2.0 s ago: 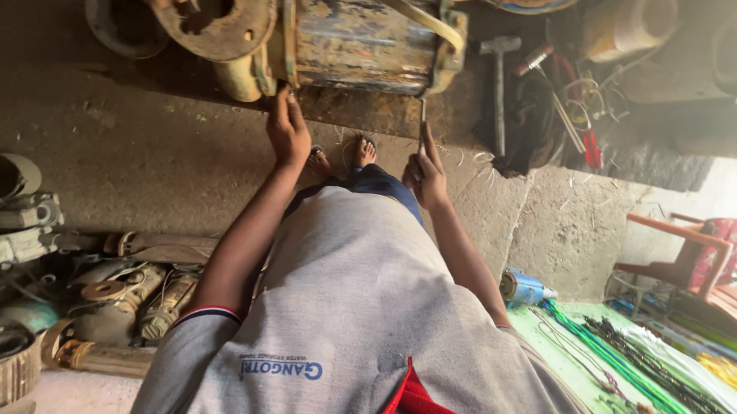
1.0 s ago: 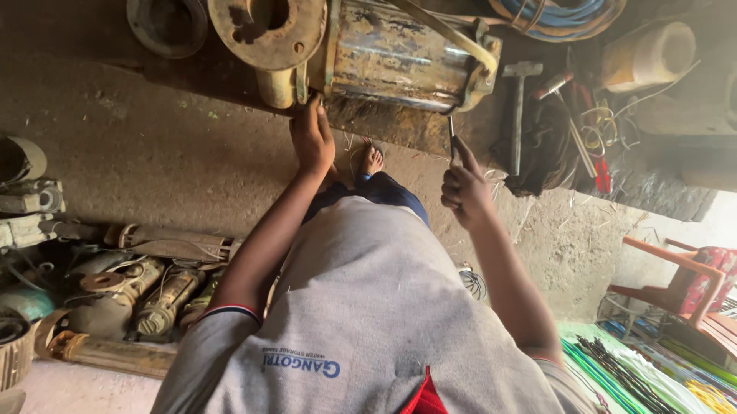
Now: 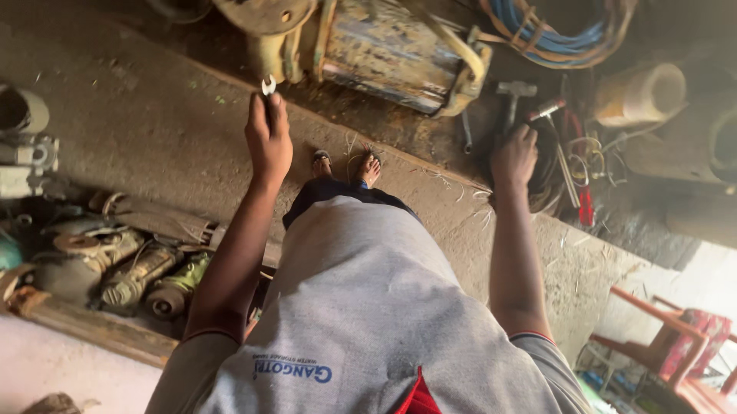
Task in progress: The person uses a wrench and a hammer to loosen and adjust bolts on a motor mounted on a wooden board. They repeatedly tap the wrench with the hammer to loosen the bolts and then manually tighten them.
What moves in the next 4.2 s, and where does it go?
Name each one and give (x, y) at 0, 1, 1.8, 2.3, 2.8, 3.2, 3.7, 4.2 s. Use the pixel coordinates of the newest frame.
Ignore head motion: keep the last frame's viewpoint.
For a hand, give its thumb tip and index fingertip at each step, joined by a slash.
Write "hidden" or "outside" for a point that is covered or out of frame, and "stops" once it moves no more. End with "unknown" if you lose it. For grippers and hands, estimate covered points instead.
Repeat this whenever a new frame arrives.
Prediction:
small open-end wrench: (268, 94) (209, 157) (206, 176) (205, 178) (212, 176) (213, 171) (226, 168) (168, 145)
grey metal hammer: (511, 121) (287, 221) (291, 204) (358, 86) (375, 99) (357, 115) (293, 208) (362, 81)
left hand: (276, 95)/(278, 100) (218, 158)/(227, 165) (212, 180)/(220, 186) (215, 183)/(221, 186) (219, 180)/(227, 186) (224, 176)/(231, 180) (231, 166)/(240, 171) (181, 154)/(191, 155)
right hand: (501, 131)/(521, 127) (350, 191)/(350, 183) (342, 167)/(354, 155) (367, 124)/(382, 116) (402, 115)/(416, 109) (398, 115)/(414, 104) (352, 167)/(351, 157) (365, 143)/(373, 129)

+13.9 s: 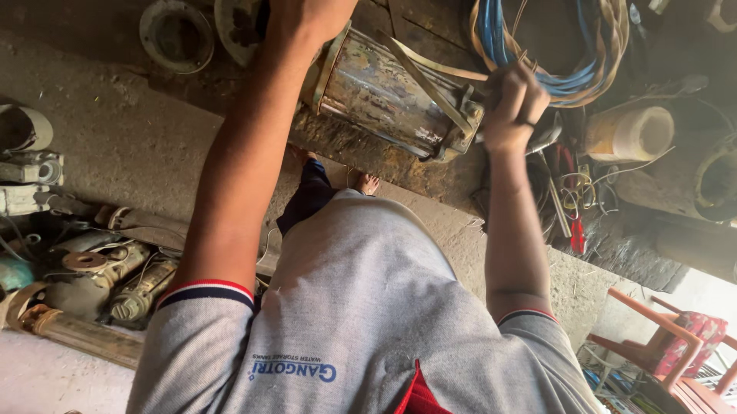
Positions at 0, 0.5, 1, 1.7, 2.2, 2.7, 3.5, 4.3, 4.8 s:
small open-end wrench: hidden hidden hidden (301, 162) (313, 150) (323, 135) (331, 135) (329, 127) (335, 127)
long ring wrench: (484, 98) (503, 69) (556, 175) (456, 209) (436, 198) (433, 200) (433, 199) (440, 190) (442, 187)
right hand: (503, 73)/(500, 76) (551, 5)/(540, 31) (522, 166)/(539, 144) (452, 218)/(460, 197) (435, 217)/(445, 185) (425, 210)/(446, 183) (425, 209)/(446, 185) (423, 208)/(447, 189) (419, 212)/(435, 202)

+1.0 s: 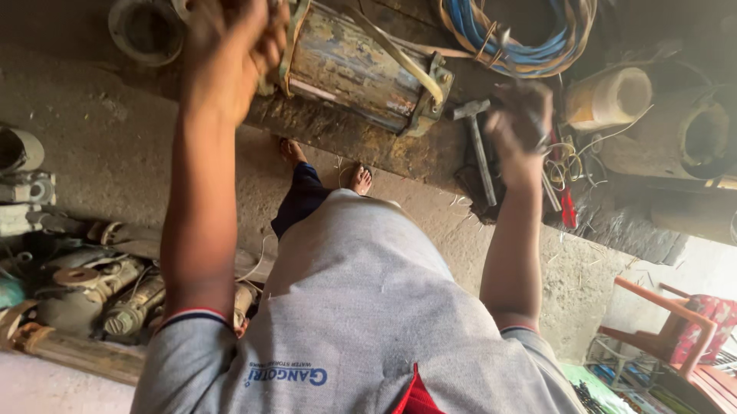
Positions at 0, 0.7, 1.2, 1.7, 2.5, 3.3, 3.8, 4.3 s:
small open-end wrench: hidden (278, 135) (290, 123) (299, 106) (307, 105) (306, 100) (312, 99) (312, 105)
long ring wrench: (532, 124) (441, 179) (420, 168) (417, 171) (417, 170) (424, 161) stops
left hand: (257, 2)/outside (281, 142)/(281, 127) (291, 132)/(292, 114) (299, 118)/(299, 108) (306, 123)/(305, 108) (325, 119)/(309, 99) (318, 113)/(310, 99) (317, 114)/(312, 100)
right hand: (496, 116)/(514, 94) (437, 187)/(444, 166) (421, 188)/(428, 154) (410, 181)/(429, 152) (410, 181)/(429, 154) (409, 181)/(431, 159) (405, 186)/(420, 175) (405, 190)/(420, 177)

